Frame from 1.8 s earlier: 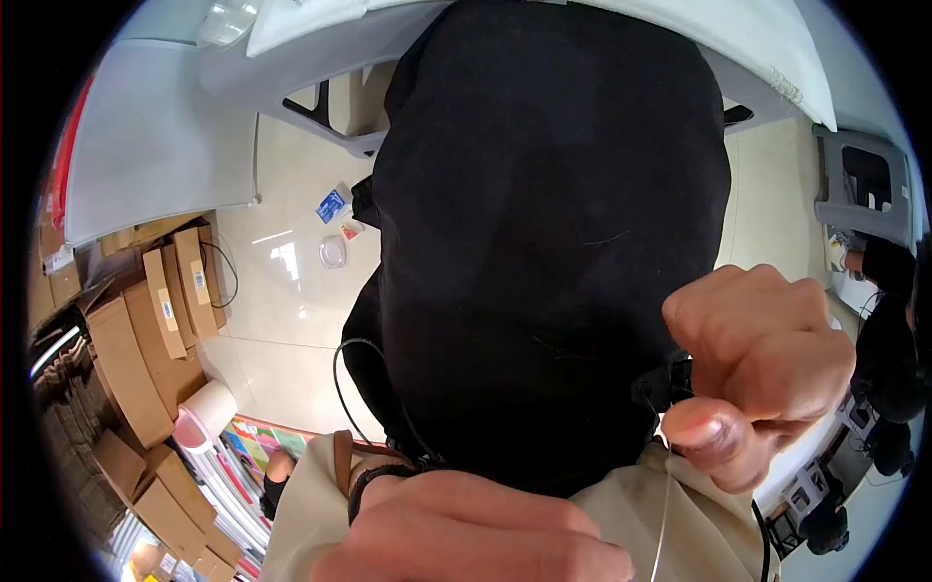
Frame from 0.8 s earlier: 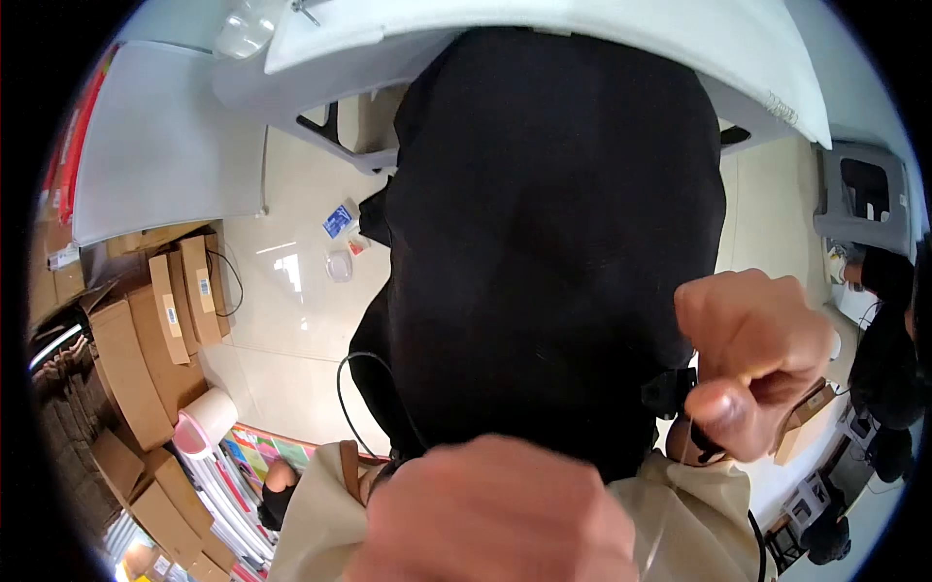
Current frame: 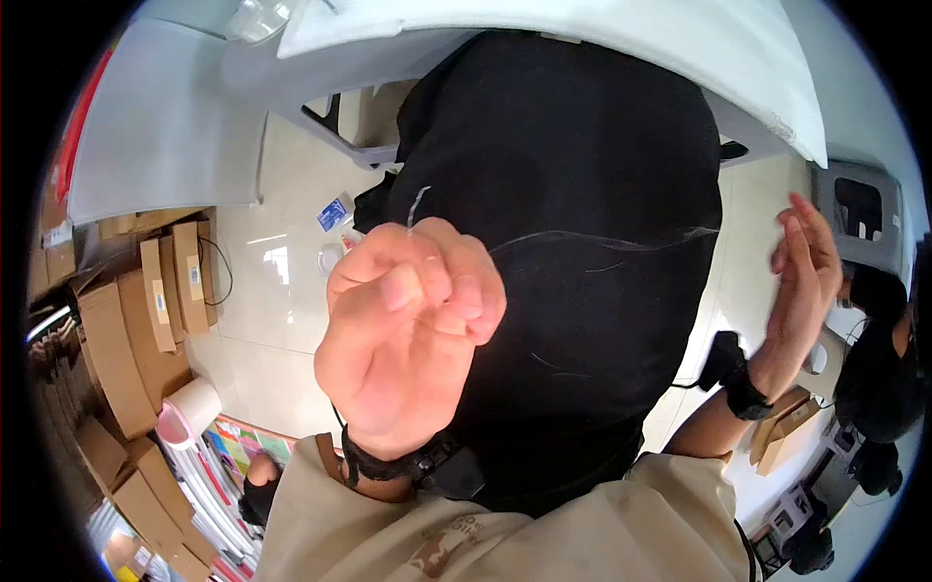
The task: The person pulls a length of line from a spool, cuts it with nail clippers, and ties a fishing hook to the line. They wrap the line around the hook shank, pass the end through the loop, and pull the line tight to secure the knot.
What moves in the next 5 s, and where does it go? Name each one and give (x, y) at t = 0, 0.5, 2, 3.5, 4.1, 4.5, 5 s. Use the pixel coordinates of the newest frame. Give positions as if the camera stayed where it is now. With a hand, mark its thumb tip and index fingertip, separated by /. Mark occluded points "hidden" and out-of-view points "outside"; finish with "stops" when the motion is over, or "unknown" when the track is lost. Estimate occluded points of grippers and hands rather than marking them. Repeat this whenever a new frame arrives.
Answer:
small metal fishing hook: (409, 234) (601, 327) (618, 365) hidden hidden (625, 367) (616, 333)
clear fishing line: (590, 239) (623, 288) (578, 212) (601, 275) (643, 297) (573, 254) (543, 239)
left hand: (382, 273)/(426, 296) (576, 347)/(578, 354) (594, 357)/(595, 377) (586, 324)/(616, 323) (589, 313)/(615, 321) (614, 341)/(620, 355) (601, 297)/(594, 332)
right hand: (806, 228)/(802, 210) (689, 260)/(602, 271) (633, 377)/(643, 346) (617, 333)/(645, 330) (626, 352)/(633, 323) (658, 380)/(664, 330) (638, 326)/(640, 303)

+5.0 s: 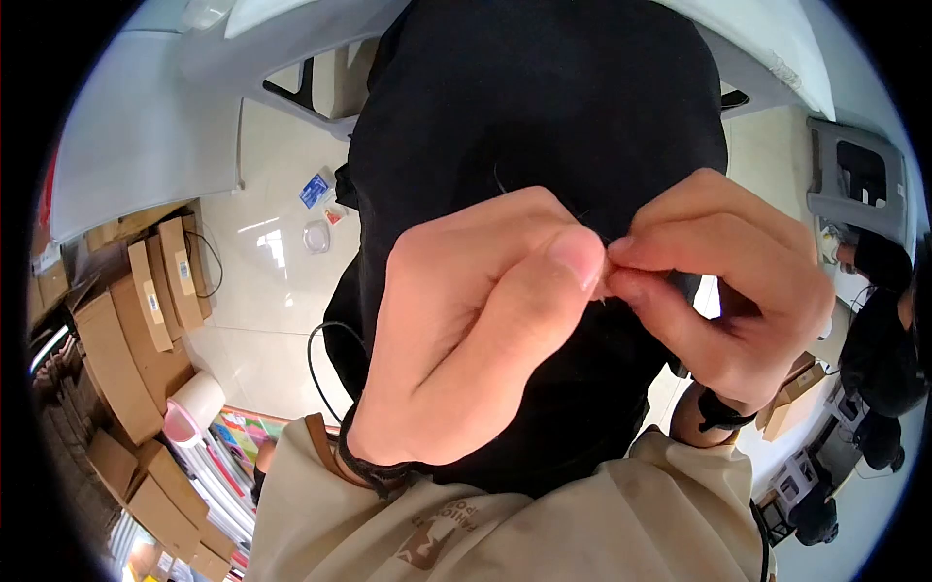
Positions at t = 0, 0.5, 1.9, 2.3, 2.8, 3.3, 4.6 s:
small metal fishing hook: (603, 295) (603, 299) hidden (706, 336) (674, 330) (697, 349) (691, 515)
clear fishing line: (501, 180) (564, 185) (676, 140) (697, 137) (699, 156) (681, 186) (698, 178)
left hand: (570, 245)/(576, 296) (583, 248)/(578, 300) (648, 377)/(654, 331) (672, 367)/(662, 326) (656, 310)/(608, 297) (622, 317)/(583, 331) (500, 494)/(519, 384)
right hand: (633, 286)/(634, 257) (626, 282)/(645, 261) (633, 373)/(702, 345) (713, 382)/(731, 328) (754, 354)/(743, 331) (781, 410)/(770, 360) (695, 499)/(701, 483)

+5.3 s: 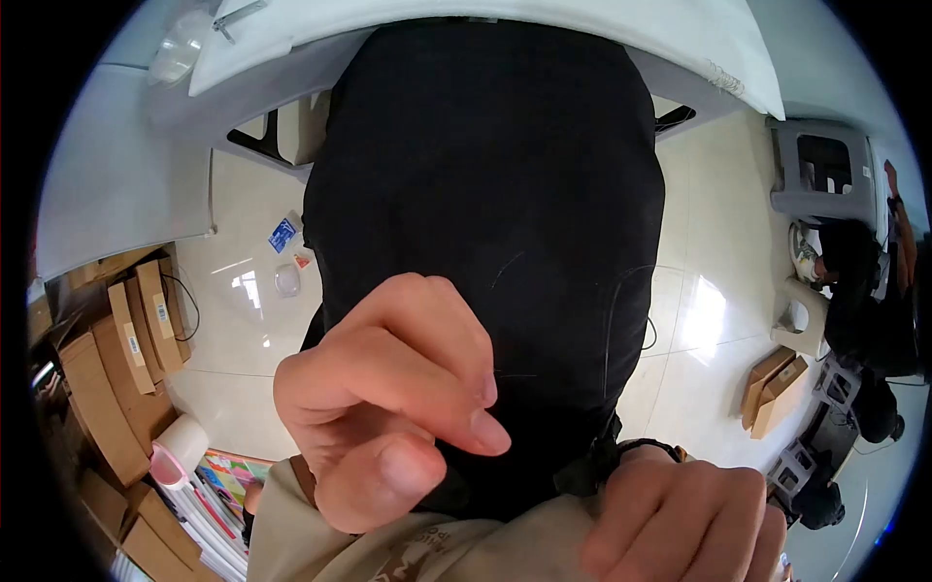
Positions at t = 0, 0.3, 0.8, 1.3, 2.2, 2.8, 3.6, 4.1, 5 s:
clear fishing line: (616, 298) (649, 291) (623, 318) (580, 310) (425, 367) (382, 382) (478, 490) (572, 341) (292, 92)
left hand: (417, 487)/(455, 453) (422, 467)/(457, 447) (442, 454)/(468, 450) outside/(436, 546) outside outside outside outside (232, 125)/(237, 124)
right hand: outside outside outside outside outside/(624, 551) (566, 561)/(612, 521) (570, 386)/(629, 408) (561, 205)/(610, 242) outside

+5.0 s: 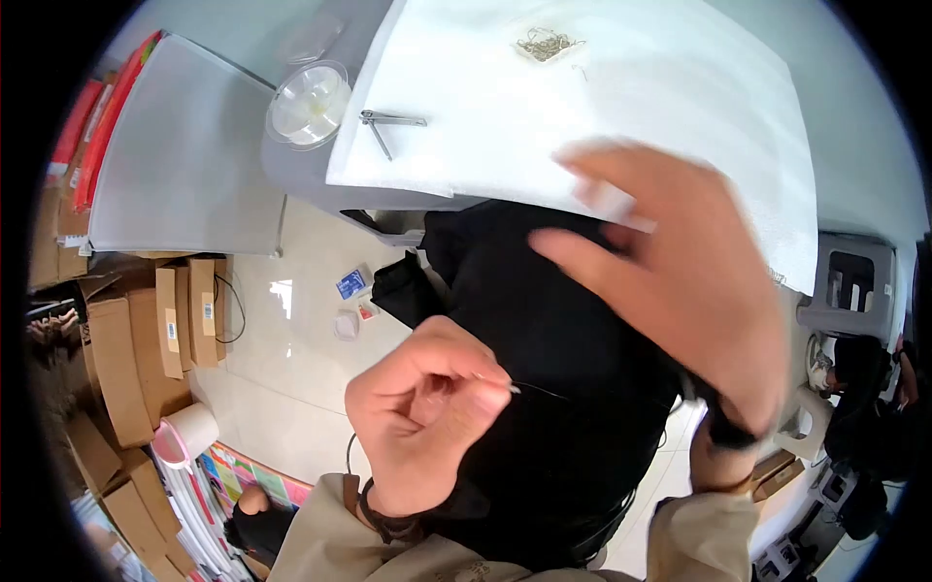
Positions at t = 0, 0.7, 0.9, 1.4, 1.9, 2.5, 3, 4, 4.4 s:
metal nail clippers: (389, 124) (389, 124) (379, 122) (626, 455) (640, 538) (643, 533) (651, 523) (639, 525) (643, 519)
small metal fishing hook: (505, 386) (509, 398) (492, 405) (560, 452) (600, 532) hidden hidden (620, 522) (620, 515)
clear fishing line: (548, 393) (537, 409) (551, 421) (585, 450) (631, 463) (618, 454) (616, 455) (641, 448) (643, 445)
left hand: (501, 394)/(490, 378) (504, 397)/(495, 391) (492, 407)/(484, 400) (549, 453)/(544, 441) (568, 508)/(591, 525) (555, 511)/(596, 521) (608, 513)/(620, 501) (600, 513)/(610, 510) (595, 511)/(605, 505)
right hand: (591, 245)/(599, 161) (388, 158)/(420, 124) (390, 149)/(418, 115) (612, 485)/(655, 427) (605, 556)/(680, 516) (606, 542)/(676, 516) (604, 544)/(683, 507) (622, 564)/(662, 512) (636, 550)/(662, 504)

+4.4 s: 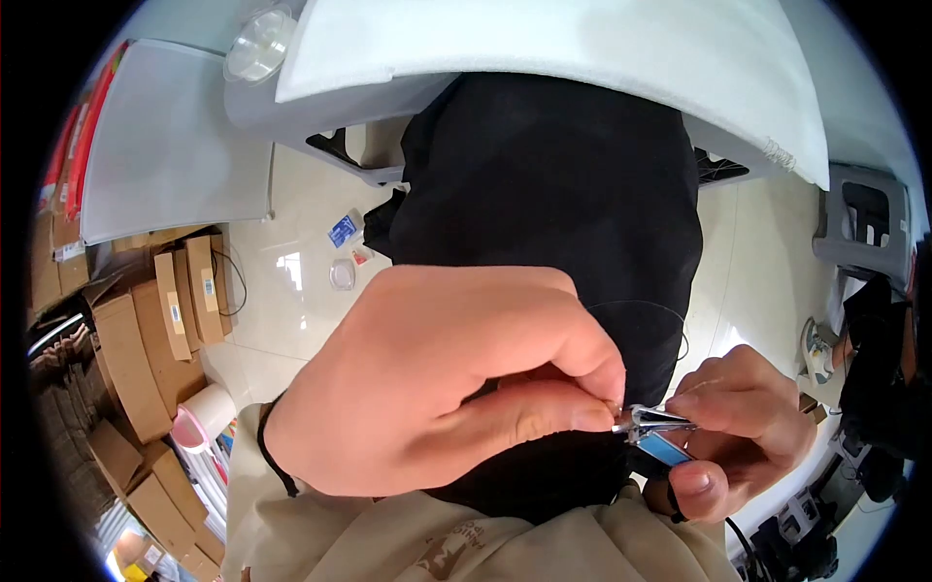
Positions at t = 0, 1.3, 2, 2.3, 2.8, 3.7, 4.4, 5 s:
metal nail clippers: (657, 429) (624, 434) (617, 417) (615, 418) (625, 415) (617, 391) (634, 268) (634, 268)
small metal fishing hook: (619, 419) (588, 406) (583, 377) (579, 376) (588, 383) (571, 378) (691, 284) (713, 299)
clear fishing line: (641, 303) hidden (623, 317) (624, 317) (636, 314) (623, 309) (693, 301) (687, 367)
left hand: (581, 415)/(593, 402) (574, 425)/(561, 401) (568, 399)/(553, 381) (575, 398)/(558, 380) (560, 410)/(547, 389) (553, 405)/(537, 385) (678, 297)/(651, 294) (681, 315)/(685, 311)
right hand: (651, 481)/(683, 406) (640, 522)/(651, 401) (624, 500)/(647, 384) (631, 493)/(648, 383) (634, 483)/(647, 382) (632, 424)/(641, 364) (678, 361)/(709, 295) (706, 322)/(732, 314)

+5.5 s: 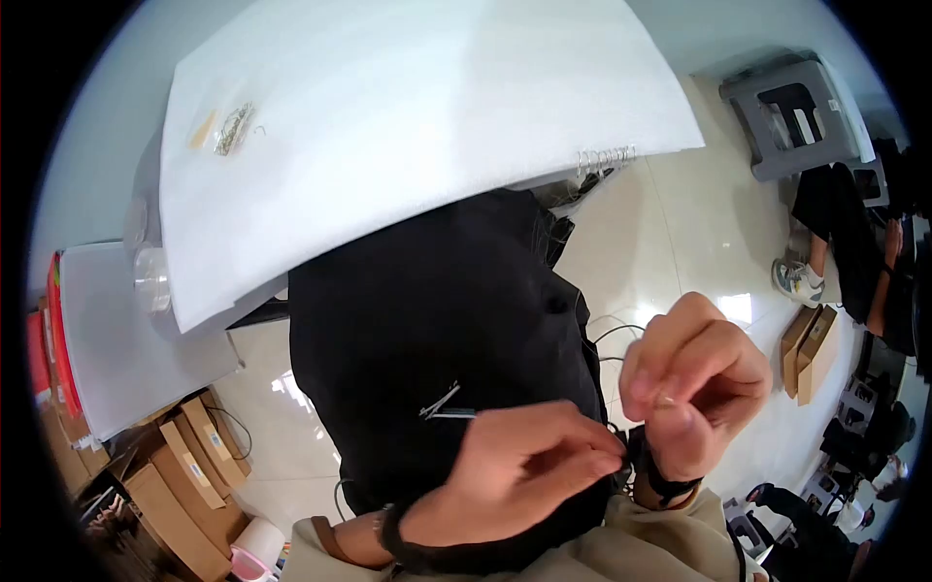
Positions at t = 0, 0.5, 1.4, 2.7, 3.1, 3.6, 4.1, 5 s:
small metal fishing hook: (666, 399) (664, 253) (643, 145) (638, 153) stops
clear fishing line: (636, 432) (692, 436) (636, 182) (628, 188) (632, 183) (631, 241) (602, 250) hidden
left hand: (608, 454)/(607, 442) (644, 444)/(632, 451) (624, 435)/(599, 448) (623, 435)/(598, 447) (620, 438)/(596, 450) (608, 454)/(583, 461) (594, 462)/(571, 470) (342, 377)/(334, 366)
right hand: (648, 413)/(658, 396) (864, 322)/(851, 310) (647, 157)/(640, 163) (643, 164)/(642, 166) (638, 186)/(641, 201) (638, 247)/(631, 259) (598, 282)/(591, 292) (456, 471)/(417, 444)

